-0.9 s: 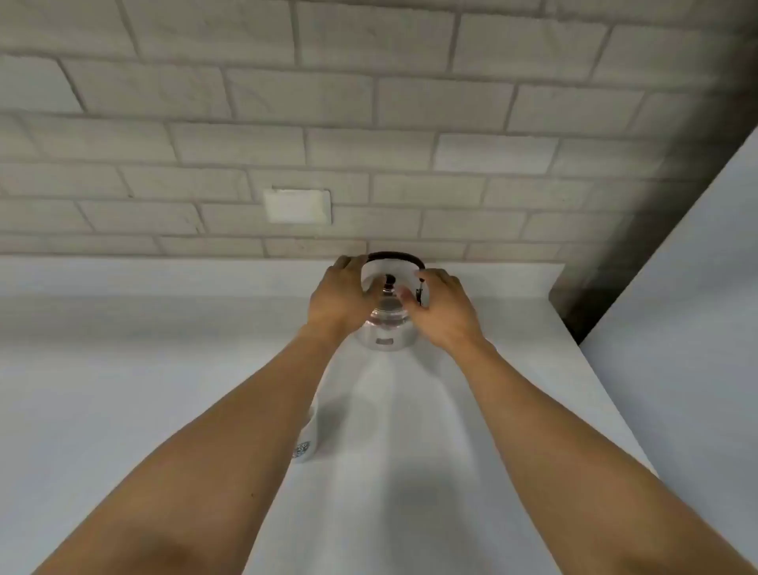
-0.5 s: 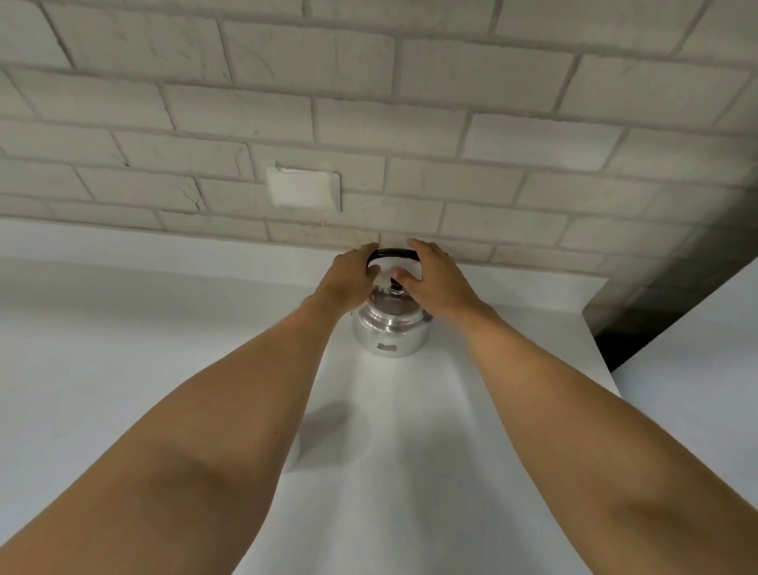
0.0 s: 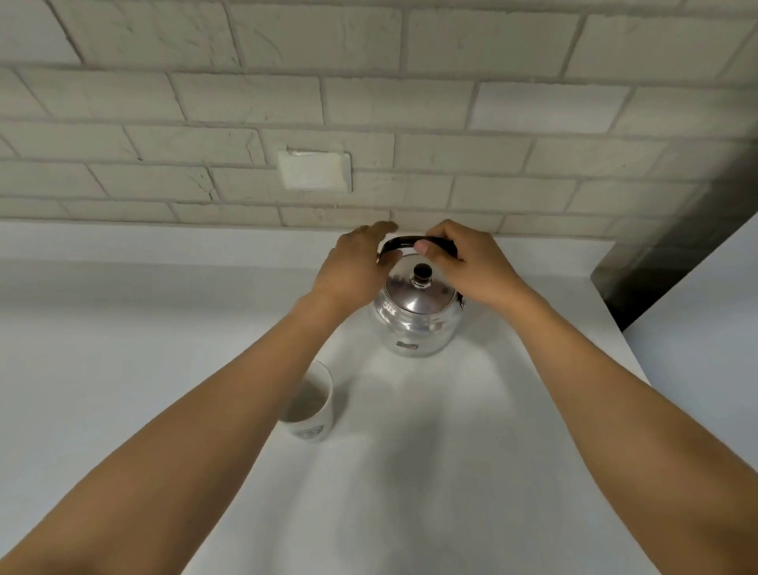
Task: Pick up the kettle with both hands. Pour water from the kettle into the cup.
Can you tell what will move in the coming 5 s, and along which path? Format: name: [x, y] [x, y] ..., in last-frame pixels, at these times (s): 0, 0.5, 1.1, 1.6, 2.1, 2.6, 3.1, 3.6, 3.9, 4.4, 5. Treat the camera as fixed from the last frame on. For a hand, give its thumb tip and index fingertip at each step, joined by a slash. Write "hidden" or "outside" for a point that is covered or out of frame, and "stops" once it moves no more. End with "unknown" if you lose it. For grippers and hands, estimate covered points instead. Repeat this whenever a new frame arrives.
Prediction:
silver kettle with black handle: [418, 307] [433, 389] [424, 402] [427, 402] [432, 399] [429, 395] [430, 394] [429, 389] [426, 388] [422, 388] [412, 393]
left hand: [397, 250]/[394, 227] [435, 422]/[412, 347] [421, 413]/[381, 345] [408, 412]/[368, 350] [411, 407]/[373, 345] [405, 401]/[365, 341] [403, 398]/[364, 339] [398, 395]/[362, 338] [394, 395]/[363, 337] [390, 397]/[362, 338] [384, 398]/[351, 341]
right hand: [419, 241]/[425, 248] [422, 308]/[414, 293] [347, 333]/[339, 313] [308, 345]/[305, 329] [291, 351]/[290, 335] [278, 346]/[283, 333] [269, 343]/[274, 331] [266, 336]/[273, 321] [265, 335]/[275, 321] [263, 339]/[277, 325] [260, 340]/[274, 328]

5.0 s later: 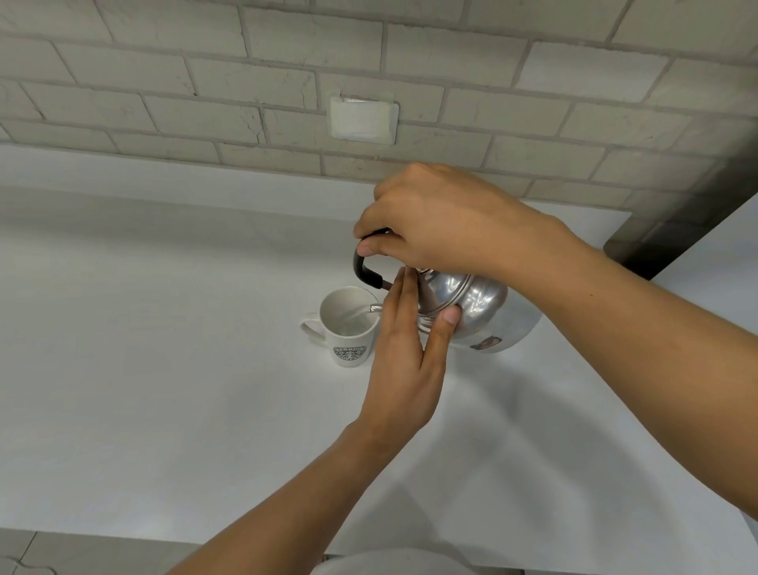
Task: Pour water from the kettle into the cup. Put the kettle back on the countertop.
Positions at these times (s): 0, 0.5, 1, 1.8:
silver kettle with black handle: [471, 299] [471, 313] [469, 287] [430, 236]
left hand: [448, 301]/[414, 259] [429, 294]/[402, 274] [437, 223]/[440, 213] [404, 191]/[409, 192]
right hand: [353, 238]/[356, 235] [437, 226]/[426, 208] [488, 217]/[484, 196] [472, 212]/[465, 211]

